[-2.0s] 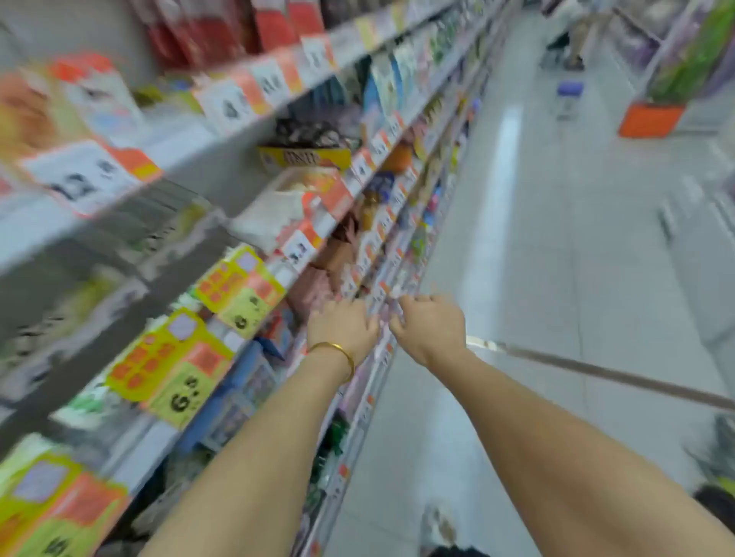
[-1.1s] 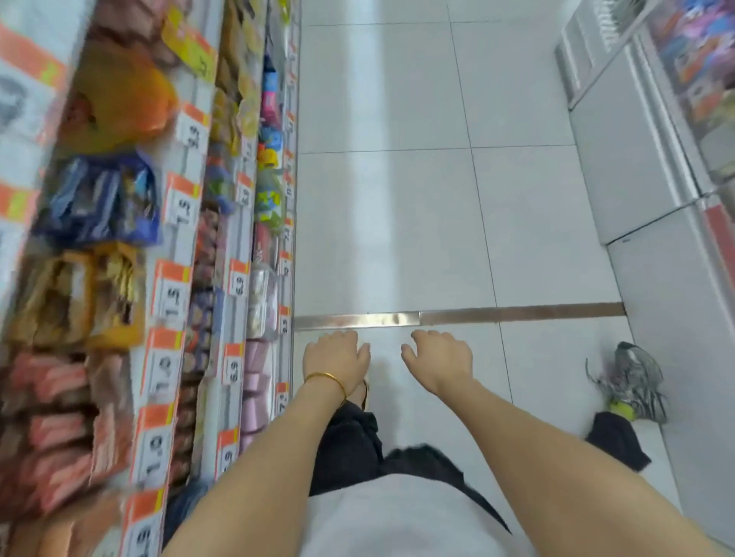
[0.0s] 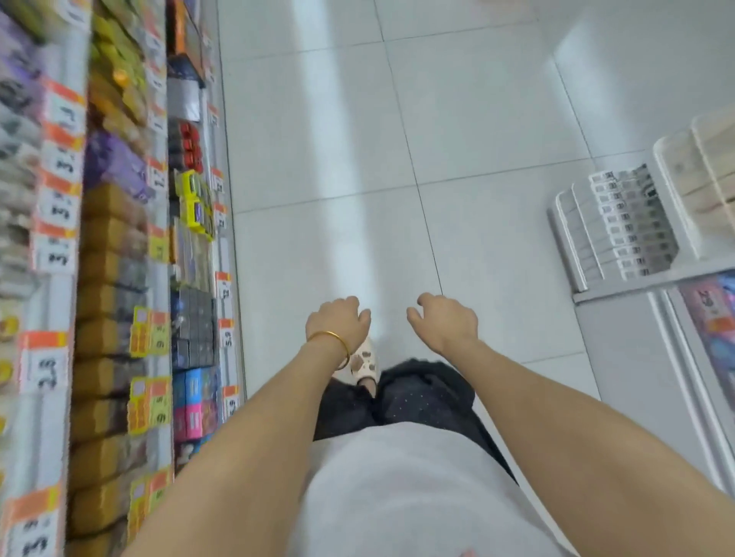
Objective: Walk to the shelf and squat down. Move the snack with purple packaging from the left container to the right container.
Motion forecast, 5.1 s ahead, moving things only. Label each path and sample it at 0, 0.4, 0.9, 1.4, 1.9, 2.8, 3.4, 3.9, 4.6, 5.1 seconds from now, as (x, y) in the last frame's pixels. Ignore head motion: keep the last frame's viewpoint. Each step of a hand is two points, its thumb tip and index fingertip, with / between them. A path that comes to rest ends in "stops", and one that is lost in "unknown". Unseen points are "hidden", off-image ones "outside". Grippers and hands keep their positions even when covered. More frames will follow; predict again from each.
left hand: (362, 303)/(353, 303) (367, 78)/(359, 91) outside outside outside outside outside outside outside outside
right hand: (416, 300)/(424, 301) (412, 79)/(419, 91) outside outside outside outside outside outside outside outside

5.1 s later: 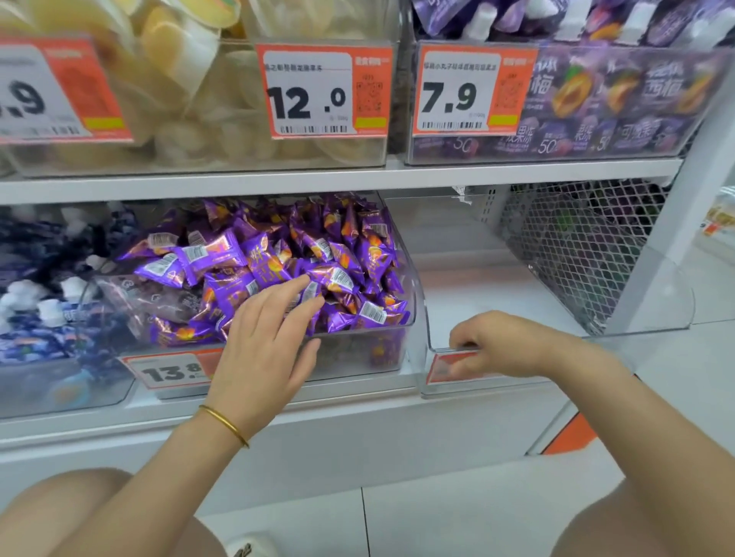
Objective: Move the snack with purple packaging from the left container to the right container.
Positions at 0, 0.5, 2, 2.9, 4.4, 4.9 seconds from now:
empty clear plastic bin: (523, 299) (498, 294) stops
clear bin full of purple snacks: (266, 289) (277, 288) (271, 309) (262, 310) stops
bunch of purple snack packets: hidden hidden (332, 307) (304, 300) (439, 263) (438, 269)
left hand: (314, 334)/(316, 297) (290, 346)/(286, 334) (278, 374)/(286, 368) (249, 280)/(249, 256) (369, 353)/(351, 311) (349, 316)/(361, 280)
right hand: (444, 373)/(466, 360) (346, 354)/(356, 332) (339, 388)/(355, 372) (311, 301)/(316, 296) (433, 267)/(449, 256) (426, 277)/(441, 267)

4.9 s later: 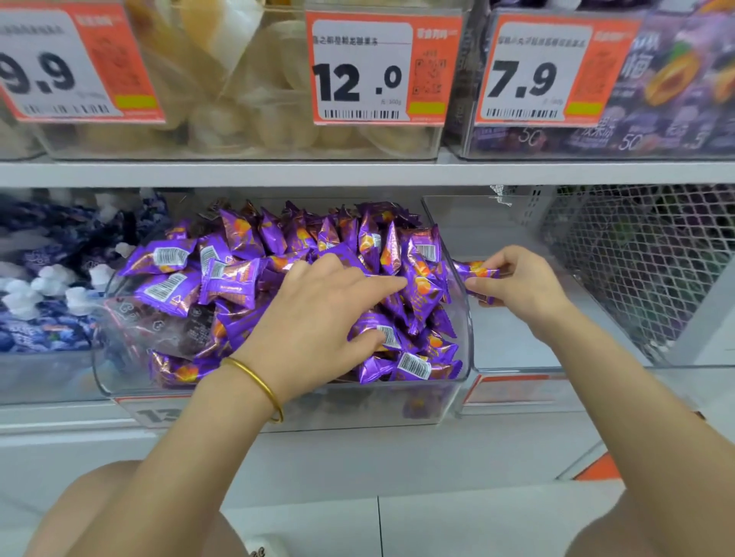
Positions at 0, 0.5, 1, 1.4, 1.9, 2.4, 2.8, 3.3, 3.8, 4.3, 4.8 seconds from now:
bunch of purple snack packets: (480, 276) (480, 276) (480, 277) (474, 273) (450, 264) stops
bunch of purple snack packets: (379, 331) (379, 311) (367, 261) (437, 223) (435, 227) (432, 230) (433, 229) (435, 230) (471, 264) (479, 254) (464, 273)
left hand: (386, 327)/(400, 286) (380, 310)/(395, 286) (350, 270)/(370, 233) (424, 234)/(438, 194) (424, 231)/(434, 197) (421, 235)/(431, 202) (421, 236)/(433, 202) (424, 236)/(436, 202) (460, 265)/(481, 224) (418, 201)/(427, 248) (499, 292)/(461, 269)
right hand: (466, 284)/(486, 274) (466, 281)/(485, 273) (467, 282)/(487, 275) (464, 280)/(480, 266) (442, 275)/(448, 257) (436, 273)/(458, 257) (436, 269)/(461, 263) (446, 273)/(473, 258) (478, 254)/(474, 224) (526, 283)/(521, 255) (476, 288)/(470, 253)

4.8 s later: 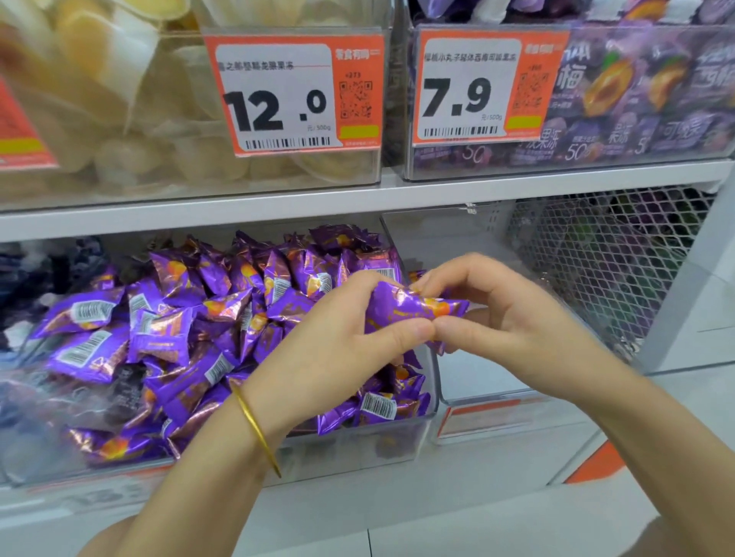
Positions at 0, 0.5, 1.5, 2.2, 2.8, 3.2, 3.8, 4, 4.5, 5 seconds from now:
bunch of purple snack packets: (416, 308) (451, 267) (453, 290) (484, 275) (428, 301) stops
left hand: (453, 327)/(415, 300) (370, 279)/(372, 265) (441, 294)/(455, 258) (383, 268)/(405, 254) (358, 284)/(388, 267) (359, 284)/(389, 266) (362, 280)/(387, 265) (361, 280)/(386, 265) (356, 281)/(384, 265) (351, 282)/(379, 265)
right hand: (429, 324)/(420, 284) (467, 288)/(465, 261) (453, 270)/(447, 259) (476, 288)/(480, 254) (424, 317)/(423, 289) (420, 317)/(443, 266) (406, 315)/(436, 294) (414, 312)/(440, 292) (412, 317)/(432, 287) (424, 315)/(448, 292)

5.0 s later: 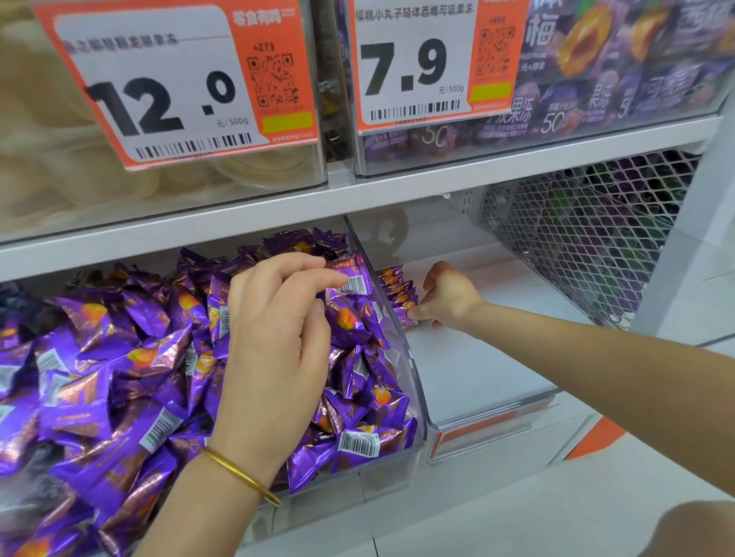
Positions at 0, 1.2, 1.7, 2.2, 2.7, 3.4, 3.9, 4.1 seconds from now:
bunch of purple snack packets: (348, 318) (344, 301) (368, 276) (418, 260) (331, 293) (316, 313) (323, 307) (332, 302)
left hand: (310, 302)/(341, 278) (312, 325)/(298, 266) (279, 328)/(302, 303) (288, 295)/(283, 308) (316, 310)/(307, 264) (311, 323)/(306, 268) (324, 323)/(316, 234) (331, 315)/(310, 221)
right hand: (404, 316)/(427, 288) (339, 313)/(361, 293) (378, 295)/(376, 280) (456, 262)/(427, 249) (357, 309)/(347, 282) (356, 335)/(363, 298) (352, 353)/(350, 287) (353, 345)/(351, 280)

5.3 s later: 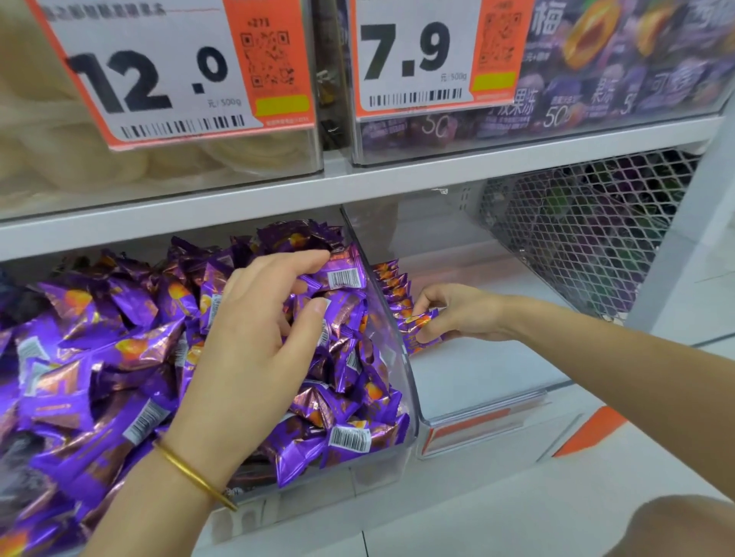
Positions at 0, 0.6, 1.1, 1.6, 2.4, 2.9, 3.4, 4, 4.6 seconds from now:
left hand: (319, 301)/(338, 251) (319, 302)/(337, 256) (322, 304)/(339, 258) (318, 305)/(336, 260) (318, 304)/(337, 259) (313, 303)/(333, 264) stops
right hand: (422, 343)/(418, 320) (414, 351)/(411, 318) (398, 352)/(415, 294) (412, 350)/(429, 294) (405, 346)/(427, 304) (411, 347)/(426, 301) (407, 344)/(424, 307) (419, 354)/(427, 306) (412, 354)/(422, 305)

